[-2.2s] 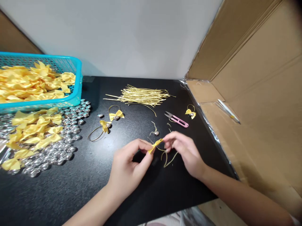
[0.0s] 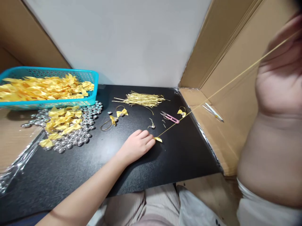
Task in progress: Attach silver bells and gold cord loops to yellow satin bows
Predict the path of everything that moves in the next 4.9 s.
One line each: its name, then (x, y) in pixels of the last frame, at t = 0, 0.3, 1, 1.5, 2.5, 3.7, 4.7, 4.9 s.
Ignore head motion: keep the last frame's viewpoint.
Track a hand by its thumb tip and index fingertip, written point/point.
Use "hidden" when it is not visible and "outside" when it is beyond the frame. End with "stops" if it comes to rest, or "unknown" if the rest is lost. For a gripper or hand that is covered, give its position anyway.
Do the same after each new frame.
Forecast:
yellow satin bow: (158, 139) (149, 137) stops
gold thread with needle: hidden (196, 109) (161, 137) (159, 139) (160, 138) (159, 137) (159, 124) (159, 102)
left hand: (153, 141)/(150, 144) (142, 139)/(141, 142) (152, 127)/(152, 127) (155, 123)/(154, 123) (157, 124)/(157, 127) (161, 126)/(161, 127) (152, 124)/(156, 124) (151, 123)/(153, 125)

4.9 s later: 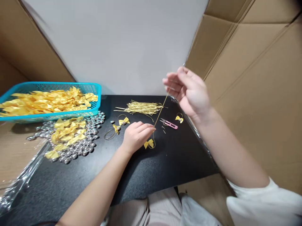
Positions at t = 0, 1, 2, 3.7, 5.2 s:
yellow satin bow: (149, 144) (159, 133) (162, 133) (166, 133) (150, 119)
gold thread with needle: (160, 112) (178, 83) (186, 73) (192, 94) (159, 140)
left hand: (153, 130)/(154, 132) (161, 141)/(157, 131) (164, 133)/(163, 130) (168, 135)/(168, 132) (156, 124)/(153, 122)
right hand: (176, 64)/(174, 73) outside outside outside (149, 119)/(151, 119)

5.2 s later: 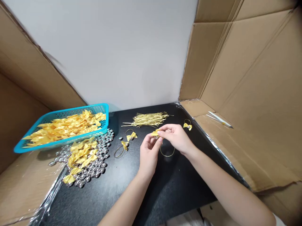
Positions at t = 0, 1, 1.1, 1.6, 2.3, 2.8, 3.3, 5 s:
yellow satin bow: (156, 134) (160, 137) (161, 137) (162, 140) (159, 137) (160, 139) (163, 141) (134, 125)
gold thread with needle: (168, 156) (173, 133) (168, 127) (169, 97) (170, 102) (173, 98) (180, 100) (169, 168)
left hand: (163, 137)/(160, 135) (159, 129)/(160, 130) (161, 130)/(162, 130) (162, 132)/(164, 134) (166, 139)/(165, 134) (166, 141)/(164, 134) (168, 143)/(169, 135) (134, 125)/(137, 122)
right hand: (155, 134)/(157, 133) (166, 100)/(164, 102) (165, 82)/(165, 83) outside (168, 35)/(171, 29) (176, 37)/(178, 32) (187, 46)/(190, 43) (214, 177)/(217, 190)

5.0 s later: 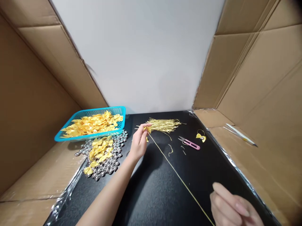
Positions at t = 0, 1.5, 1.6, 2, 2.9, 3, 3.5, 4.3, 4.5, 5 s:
yellow satin bow: (148, 129) (162, 166) (162, 165) (165, 159) (163, 160) (164, 158) (165, 157) (165, 157) (165, 156) (167, 160)
gold thread with needle: (180, 179) (176, 193) (178, 183) (175, 172) (167, 181) stops
left hand: (148, 130)/(151, 127) (165, 164)/(162, 179) (165, 162)/(166, 176) (161, 152)/(170, 149) (160, 155)/(159, 151) (161, 160)/(160, 156) (166, 164)/(167, 153) (166, 161)/(163, 161) (166, 161)/(162, 161) (169, 164)/(168, 156)
right hand: (232, 199)/(234, 216) (164, 167)/(158, 162) (163, 167)/(159, 163) (164, 165)/(162, 165) (159, 164)/(159, 170) (159, 162)/(160, 167) (163, 162)/(166, 167) (166, 159)/(166, 163) (166, 159)/(167, 163) (169, 163)/(171, 167)

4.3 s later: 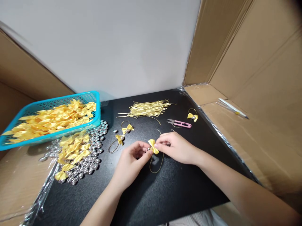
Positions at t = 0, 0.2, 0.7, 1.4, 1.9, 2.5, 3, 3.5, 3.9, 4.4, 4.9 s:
yellow satin bow: (153, 147) (153, 145) (156, 150) (154, 151) (148, 142) (148, 147) (150, 150) (150, 150) (151, 151) (150, 150) (152, 148)
small silver bell: (150, 149) (150, 149) (155, 153) hidden hidden hidden hidden (151, 154) (152, 154) stops
gold thread with needle: (157, 171) (157, 172) (157, 171) (160, 163) (164, 167) (170, 173) (162, 160) (157, 158) (157, 158) (157, 157) (163, 158)
left hand: (154, 150)/(151, 150) (153, 151)/(150, 151) (157, 154)/(156, 144) (153, 151)/(151, 153) (148, 144)/(146, 147) (147, 148)/(144, 149) (151, 150)/(149, 141) (154, 154)/(153, 143) (156, 154)/(157, 154) (156, 153)/(157, 159) (154, 151)/(157, 156)
right hand: (154, 149)/(155, 153) (154, 149)/(156, 152) (158, 153)/(160, 156) (162, 138)/(159, 145) unknown

